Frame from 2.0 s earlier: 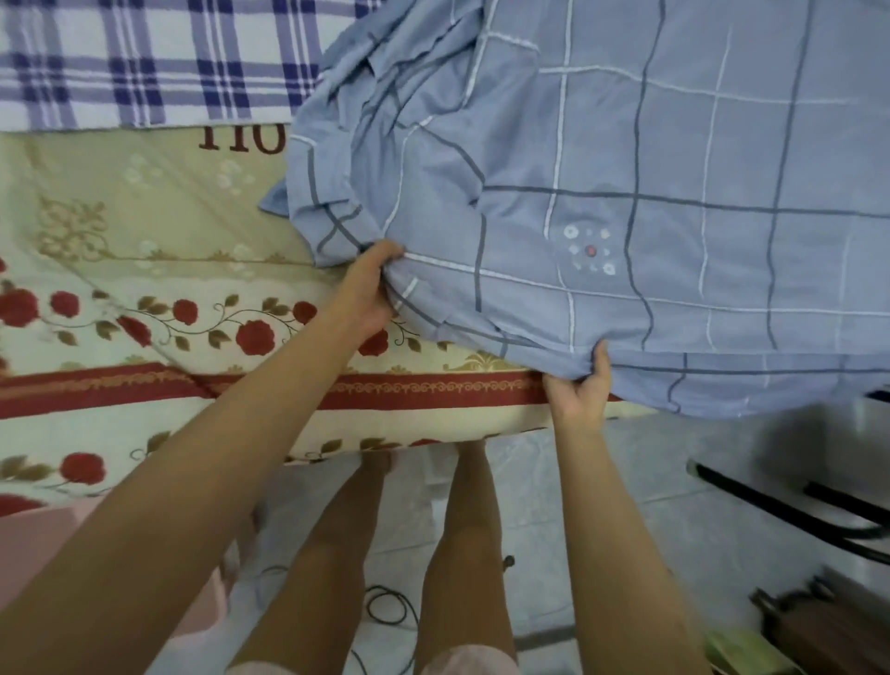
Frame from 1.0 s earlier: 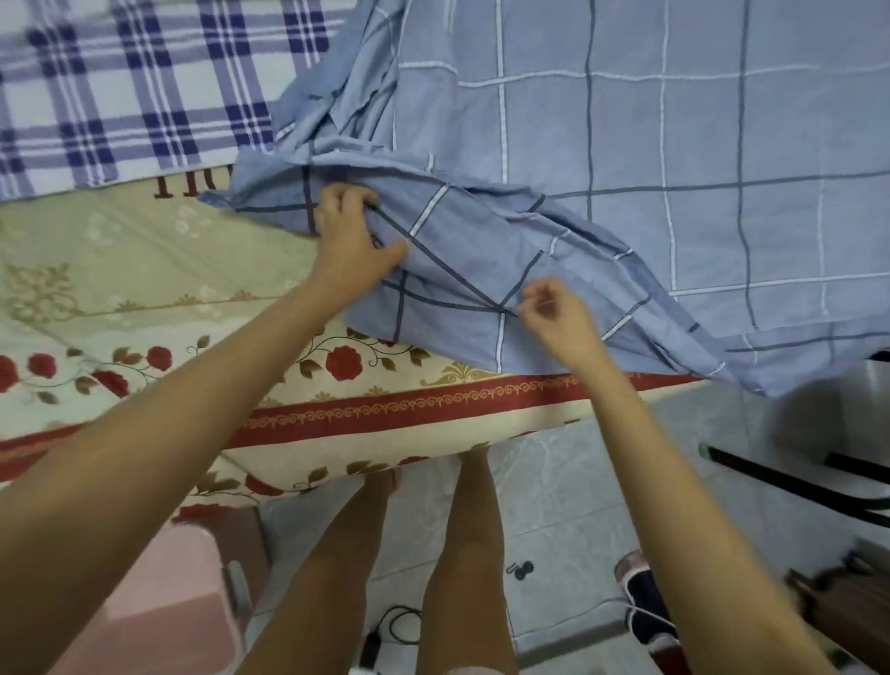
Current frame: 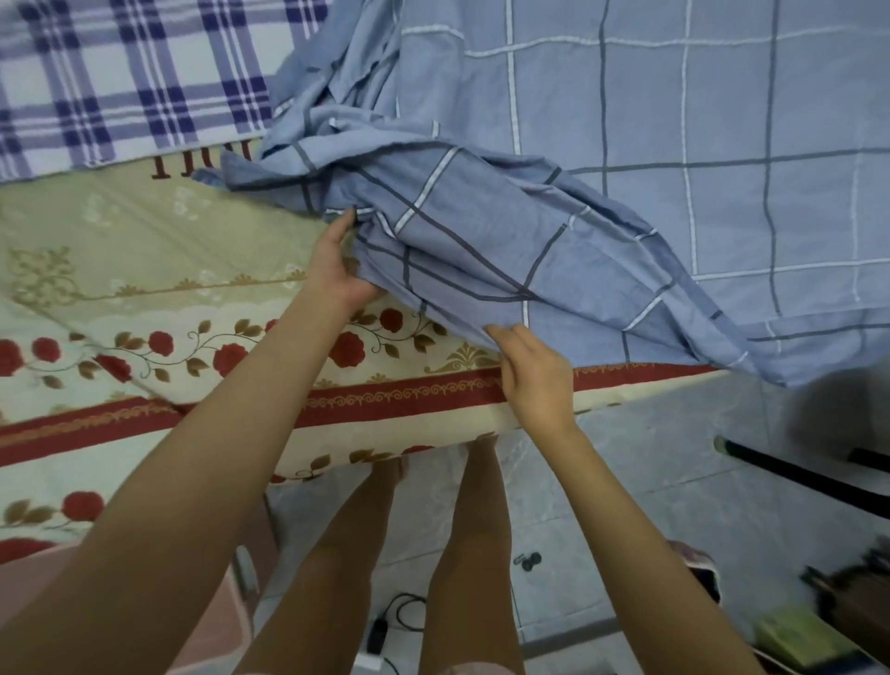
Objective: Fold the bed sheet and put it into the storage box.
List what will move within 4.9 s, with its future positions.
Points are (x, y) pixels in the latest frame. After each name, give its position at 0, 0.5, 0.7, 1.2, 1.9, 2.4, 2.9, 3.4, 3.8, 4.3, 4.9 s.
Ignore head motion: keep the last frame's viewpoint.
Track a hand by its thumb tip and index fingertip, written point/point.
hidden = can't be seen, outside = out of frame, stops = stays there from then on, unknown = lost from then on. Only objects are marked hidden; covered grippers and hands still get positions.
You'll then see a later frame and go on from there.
blue checked bed sheet: (584, 146) (612, 78) (616, 84) (595, 112) (594, 147) (575, 171) (560, 177) (575, 172) (690, 111) (759, 137) (801, 148)
left hand: (365, 210)/(391, 215) (370, 77)/(376, 51) (306, 190)/(299, 140) (397, 274)/(416, 219) (405, 319)/(416, 307) (384, 369)/(400, 360) (452, 415)/(496, 339) (489, 376)/(498, 338) (675, 311)/(677, 293) (770, 311)/(761, 256) (768, 307)/(727, 203)
right hand: (510, 344)/(489, 326) (528, 334)/(508, 316) (512, 346)/(489, 333) (556, 347)/(578, 303) (646, 383)/(644, 368) (656, 398)/(636, 360) (718, 357)/(677, 368) (791, 368)/(786, 359) (732, 310)/(784, 269) (817, 313)/(791, 305) outside/(860, 343)

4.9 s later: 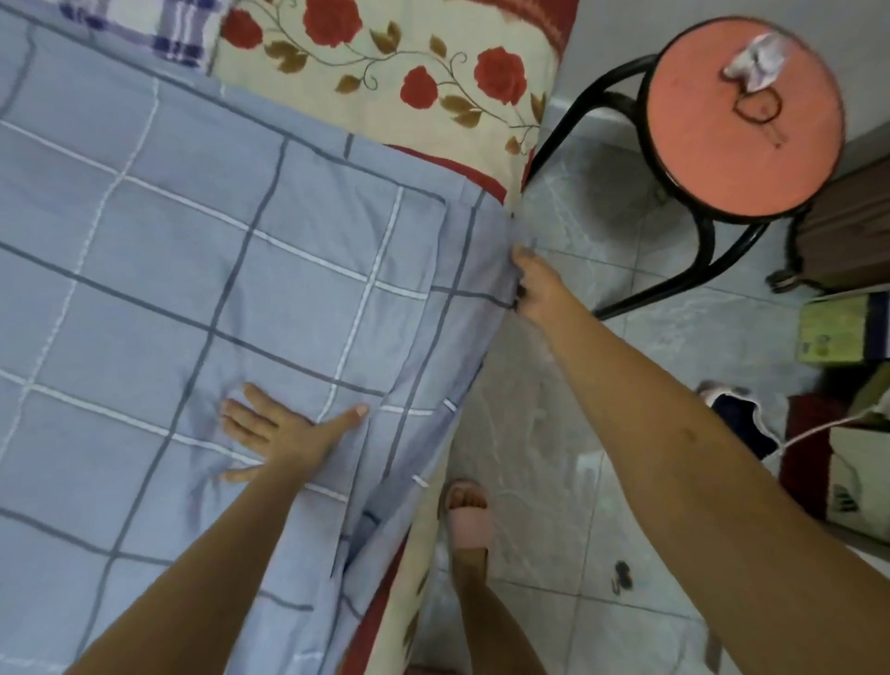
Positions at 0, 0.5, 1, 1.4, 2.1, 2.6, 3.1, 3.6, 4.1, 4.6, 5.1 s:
blue checked bed sheet: (195, 320) (207, 308) (181, 306) (54, 477) (6, 555) outside (15, 587) (24, 507) (43, 504) (79, 479) (51, 480)
left hand: (373, 400)/(242, 387) (367, 405)/(245, 383) (374, 397)/(251, 372) (427, 464)/(378, 417) (265, 564)/(273, 552) (293, 540)/(289, 529) (271, 565)/(235, 529) (357, 388)/(343, 376) (374, 417)/(374, 429) (439, 432)/(440, 457) (269, 424)/(290, 410)
right hand: (505, 238)/(496, 252) (517, 231)/(512, 237) (499, 181)/(512, 189) (398, 232)/(344, 244) (395, 210)/(381, 204) (304, 437)/(292, 426) (414, 307)/(372, 298) (416, 149)/(379, 132) (462, 131)/(450, 124) (460, 144)/(451, 129) (491, 174)/(476, 134)

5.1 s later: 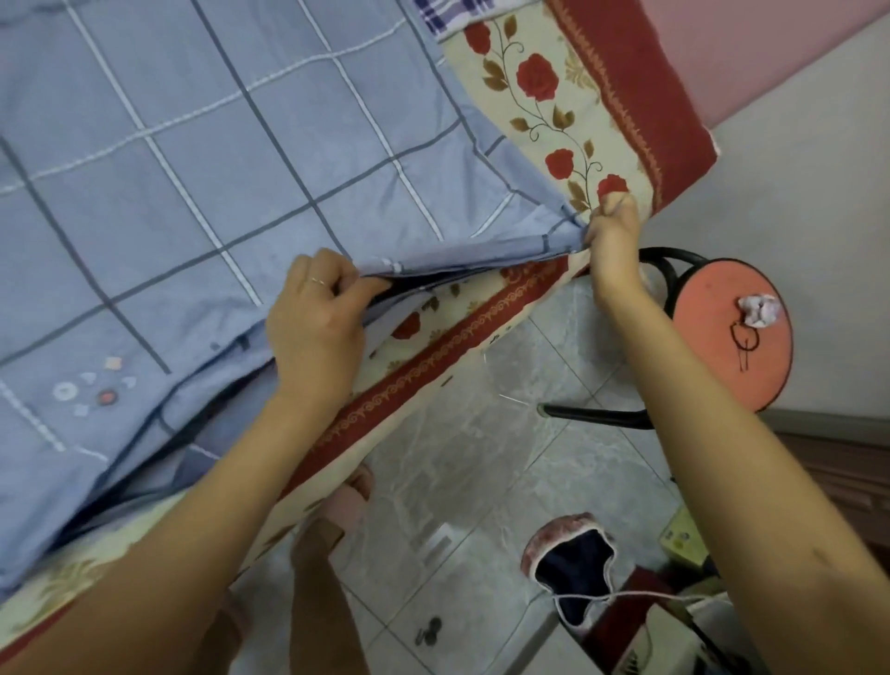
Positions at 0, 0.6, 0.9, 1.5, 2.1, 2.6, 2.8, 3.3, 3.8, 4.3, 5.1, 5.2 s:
blue checked bed sheet: (181, 209) (185, 223) (207, 220) (120, 236) (14, 290) outside outside hidden hidden hidden hidden hidden
left hand: (358, 287)/(367, 291) (404, 353)/(382, 352) (370, 356)/(376, 358) (369, 359)/(374, 344) (211, 467)/(207, 443) outside outside unknown
right hand: (595, 245)/(610, 215) (608, 239)/(625, 208) (608, 238)/(612, 211) (374, 388)/(375, 327) (375, 320)/(365, 313) (369, 328)/(334, 315) (342, 368)/(290, 369) outside unknown

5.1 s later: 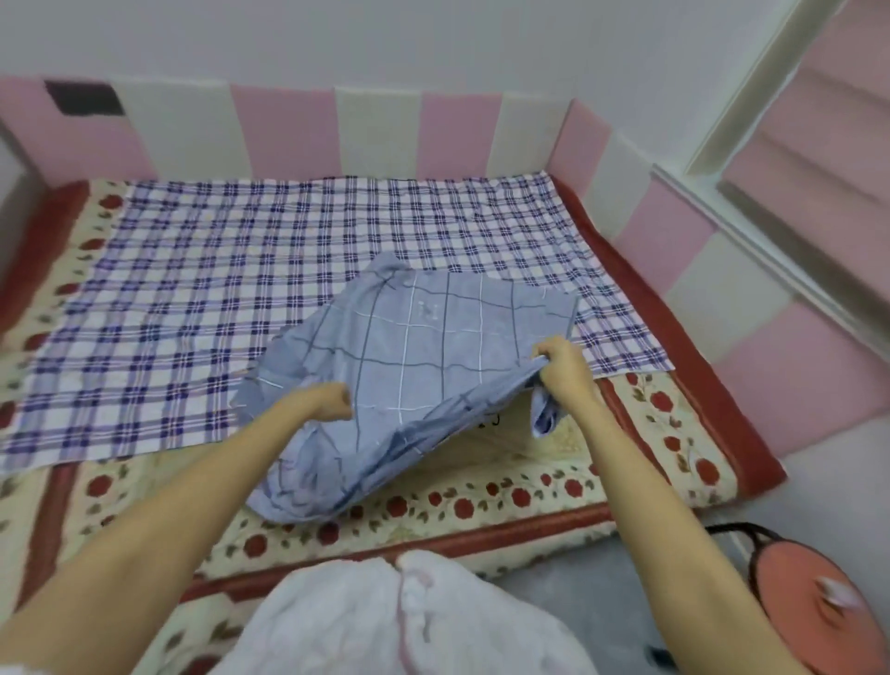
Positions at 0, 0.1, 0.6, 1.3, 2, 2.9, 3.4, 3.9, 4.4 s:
blue checked bed sheet: (403, 369) (396, 379) (397, 392) (408, 391) (408, 359) (415, 374) (443, 361) (455, 378) (456, 370)
left hand: (342, 416)/(334, 406) (406, 422)/(401, 403) (484, 415)/(493, 401) (482, 411)/(493, 412) (466, 368)/(468, 371) (425, 437)/(439, 418) (366, 376)/(372, 380) (441, 336)/(447, 331) (403, 378)/(423, 370)
right hand: (554, 365)/(541, 372) (531, 378)/(519, 385) (568, 388)/(545, 389) (578, 396)/(560, 405) (597, 358)/(572, 340) (606, 345)/(602, 334) (574, 364)/(589, 342) (490, 363)/(477, 341) (552, 334)/(527, 309)

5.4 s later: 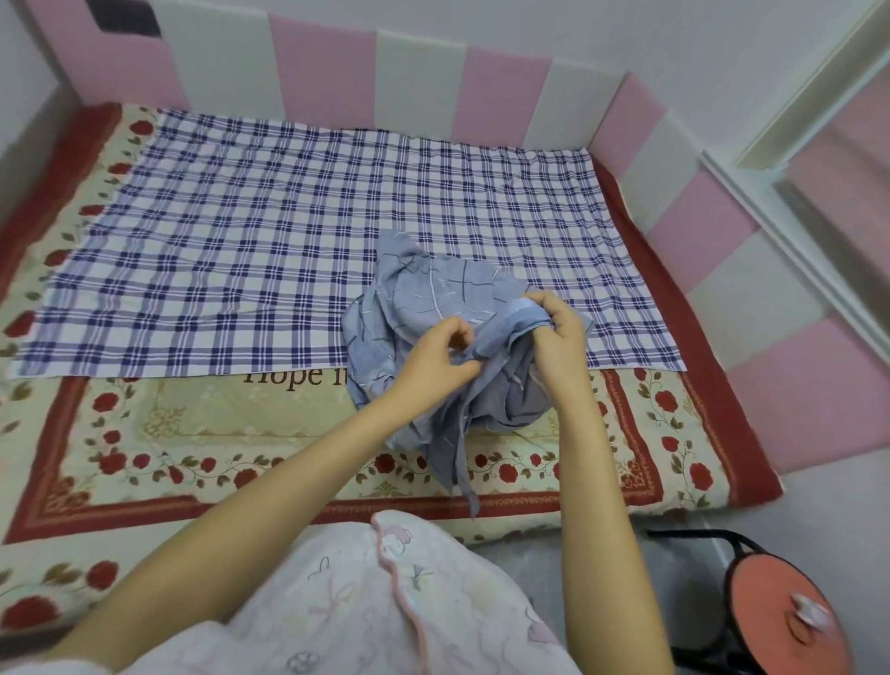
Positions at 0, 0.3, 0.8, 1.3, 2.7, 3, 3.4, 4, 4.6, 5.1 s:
blue checked bed sheet: (466, 348) (463, 360) (456, 355) (461, 350) (437, 332) (451, 332) (457, 359) (448, 333) (438, 340) (445, 331)
left hand: (475, 362)/(470, 350) (428, 348)/(444, 338) (419, 328)/(412, 336) (455, 384)/(458, 364) (467, 354)/(442, 343) (462, 325)/(439, 323) (452, 329)/(442, 325) (400, 358)/(408, 343) (375, 348)/(381, 343) (443, 387)/(418, 358)
right hand: (530, 323)/(514, 308) (530, 333)/(511, 322) (523, 330)/(505, 321) (512, 319)/(502, 327) (487, 284)/(492, 289) (478, 285)/(489, 288) (468, 297)/(485, 303) (503, 286)/(509, 293) (515, 276)/(516, 277) (496, 274)/(502, 281)

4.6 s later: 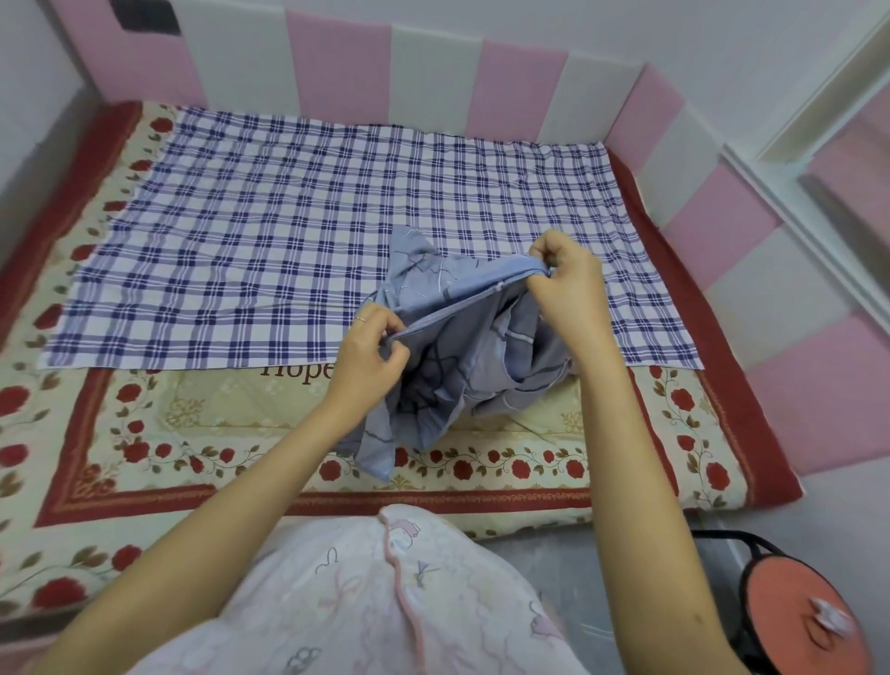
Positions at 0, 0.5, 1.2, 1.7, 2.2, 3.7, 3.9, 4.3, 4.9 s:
blue checked bed sheet: (456, 334) (463, 325) (468, 339) (447, 417) (540, 160) (392, 339) (414, 349) (422, 348) (454, 358)
left hand: (394, 341)/(400, 336) (460, 381)/(435, 352) (405, 339)/(404, 338) (281, 514)/(279, 510) outside (288, 458)/(287, 438) (400, 421)/(403, 409) (477, 450)/(481, 442) (495, 415)/(489, 403)
right hand: (535, 269)/(536, 271) (515, 268)/(521, 275) (530, 395)/(558, 379) (525, 665)/outside (791, 135)/(772, 129) (539, 405)/(543, 410) (573, 453)/(578, 457) (594, 482)/(619, 490) (551, 380)/(552, 385)

